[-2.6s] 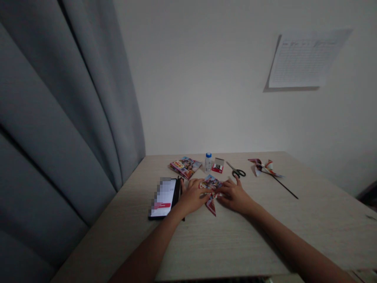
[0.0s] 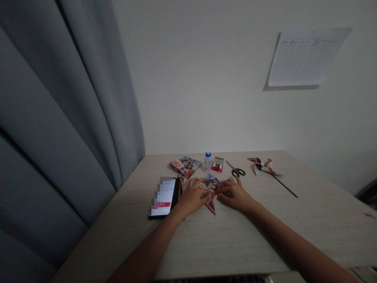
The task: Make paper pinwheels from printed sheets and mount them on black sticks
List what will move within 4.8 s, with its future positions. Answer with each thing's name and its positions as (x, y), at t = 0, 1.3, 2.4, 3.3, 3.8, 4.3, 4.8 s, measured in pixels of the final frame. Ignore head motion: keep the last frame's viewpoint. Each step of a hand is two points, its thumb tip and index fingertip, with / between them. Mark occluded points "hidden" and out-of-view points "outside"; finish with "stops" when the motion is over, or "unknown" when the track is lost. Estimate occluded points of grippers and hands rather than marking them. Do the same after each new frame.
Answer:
left hand: (211, 197)/(213, 194) (212, 197)/(213, 194) (213, 197)/(214, 194) (209, 202)/(210, 187) (205, 205)/(212, 187) (202, 193)/(208, 180) (211, 198)/(212, 194)
right hand: (218, 196)/(215, 194) (218, 196)/(215, 195) (218, 197)/(215, 195) (219, 196)/(214, 193) (229, 193)/(215, 188) (225, 194)/(219, 191) (223, 195)/(216, 193)

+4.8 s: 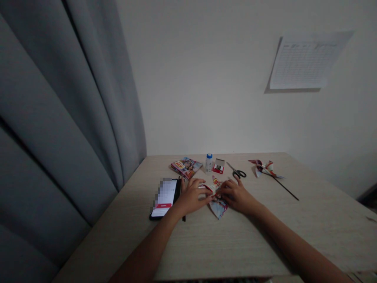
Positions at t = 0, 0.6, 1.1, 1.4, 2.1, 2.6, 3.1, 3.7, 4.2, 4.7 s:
left hand: (211, 199)/(212, 195) (212, 204)/(213, 198) (211, 204)/(213, 198) (212, 204)/(213, 197) (212, 207)/(212, 191) (212, 205)/(210, 190) (212, 202)/(210, 190) (210, 202)/(210, 195) (210, 201)/(210, 196) (212, 197)/(211, 195)
right hand: (223, 197)/(217, 195) (223, 198)/(217, 195) (223, 198)/(216, 197) (222, 196)/(218, 193) (222, 196)/(217, 192) (222, 194)/(218, 187) (225, 209)/(221, 201) (225, 209)/(220, 203) (228, 205)/(218, 202) (221, 195)/(218, 188)

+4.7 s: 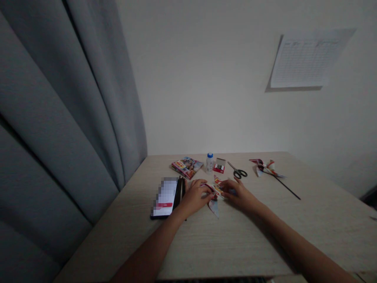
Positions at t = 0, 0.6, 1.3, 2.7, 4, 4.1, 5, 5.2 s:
right hand: (222, 195)/(219, 187) (223, 196)/(222, 196) (222, 197)/(219, 194) stops

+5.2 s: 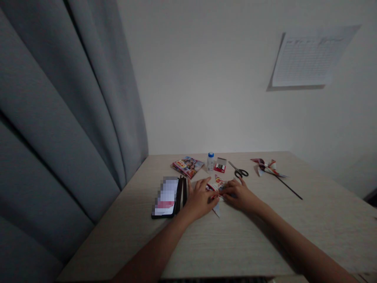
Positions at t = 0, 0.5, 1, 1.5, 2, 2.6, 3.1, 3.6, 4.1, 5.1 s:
left hand: (218, 199)/(219, 194) (218, 197)/(218, 194) (219, 197)/(219, 194) (218, 195)/(218, 191) (219, 197)/(218, 196) (218, 197)/(218, 195) (217, 198)/(218, 195) (212, 200)/(216, 185) (208, 198)/(211, 182) (202, 194)/(201, 176)
right hand: (224, 196)/(219, 195) (224, 196)/(219, 195) (224, 196)/(219, 195) (224, 197)/(220, 195) (223, 196)/(220, 195) (224, 196)/(220, 195) (224, 196)/(220, 195) (227, 192)/(221, 186) (231, 193)/(222, 183) (220, 174)/(212, 167)

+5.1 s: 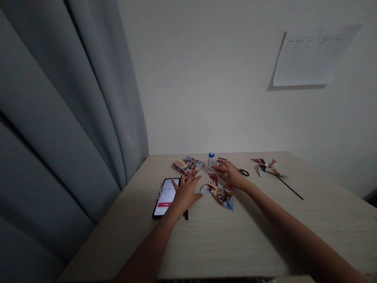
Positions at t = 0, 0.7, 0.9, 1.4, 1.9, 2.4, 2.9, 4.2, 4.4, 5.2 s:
partly folded printed paper pinwheel: (219, 192) (220, 195) (220, 205) (220, 210) (218, 197) (217, 198) (217, 195) (218, 197) (218, 197) (217, 201)
clear glue bottle with blue cap: (211, 162) (215, 160) (223, 160) (234, 164) (231, 167) (220, 176) (230, 168) (231, 166) (230, 166) (229, 171)
left hand: (202, 194)/(201, 176) (202, 192)/(201, 177) (201, 191)/(201, 178) (204, 195)/(208, 191) (203, 192)/(204, 189) stops
right hand: (219, 174)/(212, 167) (221, 168)/(211, 161) (228, 167)/(219, 157) (237, 171)/(233, 158) (228, 173)/(226, 174) (219, 182)/(218, 180) (231, 171)/(228, 174) (232, 175)/(230, 160) (231, 173)/(227, 165) (230, 176)/(236, 175)

